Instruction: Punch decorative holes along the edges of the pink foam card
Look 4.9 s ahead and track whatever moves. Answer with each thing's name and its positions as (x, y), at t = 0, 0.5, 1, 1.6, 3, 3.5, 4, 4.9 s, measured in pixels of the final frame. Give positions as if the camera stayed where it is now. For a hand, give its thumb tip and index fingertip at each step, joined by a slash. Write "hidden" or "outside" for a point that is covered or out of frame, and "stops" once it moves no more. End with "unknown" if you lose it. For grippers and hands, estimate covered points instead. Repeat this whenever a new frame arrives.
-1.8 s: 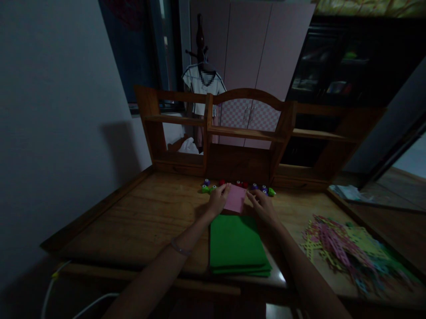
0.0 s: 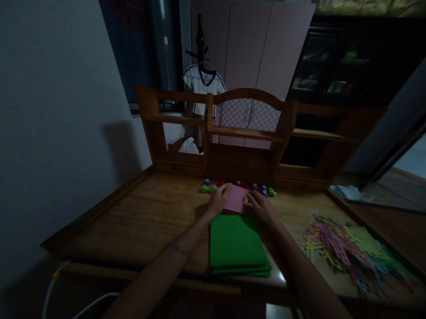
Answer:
pink foam card: (235, 198) (235, 199) (235, 198) (235, 198) (240, 189) stops
left hand: (231, 185)/(232, 193) (231, 185)/(232, 192) (231, 185)/(232, 193) (231, 185)/(232, 192) (239, 193)/(236, 195) (241, 198)/(235, 198) stops

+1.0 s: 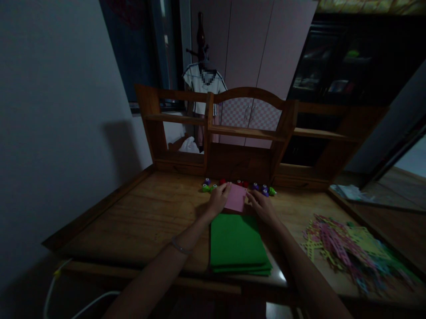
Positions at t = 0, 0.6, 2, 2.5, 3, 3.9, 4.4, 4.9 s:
pink foam card: (236, 198) (236, 198) (241, 189) (240, 189) stops
left hand: (231, 185)/(232, 192) (231, 185)/(233, 191) (239, 192)/(237, 194) (242, 197)/(236, 197) (242, 197)/(236, 195) (242, 197)/(237, 195) (242, 197)/(237, 196) (241, 198)/(238, 201)

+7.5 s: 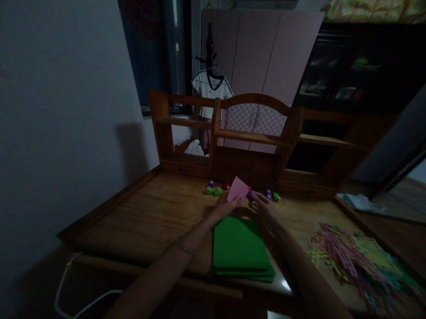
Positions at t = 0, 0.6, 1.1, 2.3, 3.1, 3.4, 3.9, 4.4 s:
left hand: (242, 196)/(241, 196) (245, 201)/(244, 200) (245, 200)/(243, 204) (245, 205)/(245, 204) (243, 197)/(244, 200) (244, 198)/(243, 201) (244, 203)/(245, 203) (244, 203)/(245, 204)
right hand: (253, 195)/(251, 193) (251, 197)/(249, 197) (249, 200)/(248, 199) (251, 198)/(249, 200) (247, 201)/(245, 201) stops

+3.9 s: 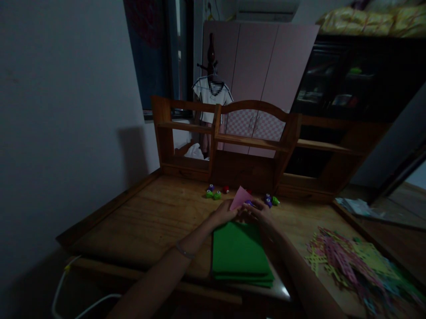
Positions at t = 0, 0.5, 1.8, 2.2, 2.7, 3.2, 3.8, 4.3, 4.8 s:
pink foam card: (240, 198) (240, 199) (241, 201) (242, 202) (242, 200) (238, 196) (237, 195) (217, 184) (215, 183)
purple craft punch: (249, 203) (249, 203) (249, 204) (250, 205) (249, 205) (248, 203) (260, 205) (257, 206) (268, 203)
left hand: (243, 207)/(244, 207) (243, 207)/(244, 208) (243, 209)/(244, 210) (242, 211)/(244, 208) (243, 210)/(244, 211) (241, 203)/(241, 203) (240, 203)/(239, 204) (223, 187)/(224, 188) (220, 185)/(222, 189)
right hand: (247, 205)/(246, 205) (247, 204)/(246, 204) (247, 205)/(246, 205) (247, 206)/(246, 205) (246, 205)/(245, 206) (246, 205)/(247, 200) (255, 205)/(257, 201) (254, 204)/(255, 196) (245, 193)/(241, 189)

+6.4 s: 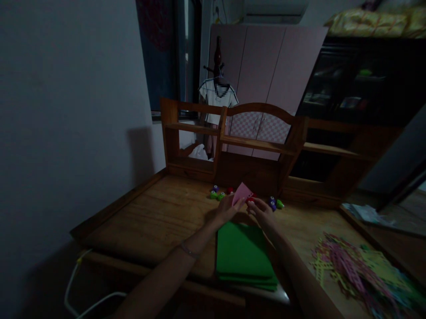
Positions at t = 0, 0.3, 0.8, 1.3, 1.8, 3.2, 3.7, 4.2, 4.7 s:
right hand: (251, 204)/(249, 200) (249, 206)/(247, 203) (248, 205)/(249, 208) (248, 205)/(248, 205) (249, 205)/(247, 206) (251, 202)/(249, 205) (251, 203)/(250, 202) (261, 198)/(258, 197) (249, 203)/(247, 202)

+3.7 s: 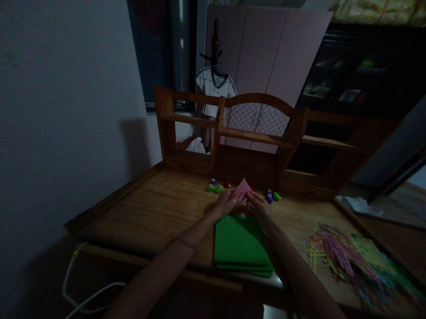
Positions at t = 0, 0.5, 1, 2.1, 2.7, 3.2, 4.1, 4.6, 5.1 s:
right hand: (249, 196)/(248, 194) (258, 191)/(255, 189) (246, 196)/(245, 194) (244, 199)/(244, 198) stops

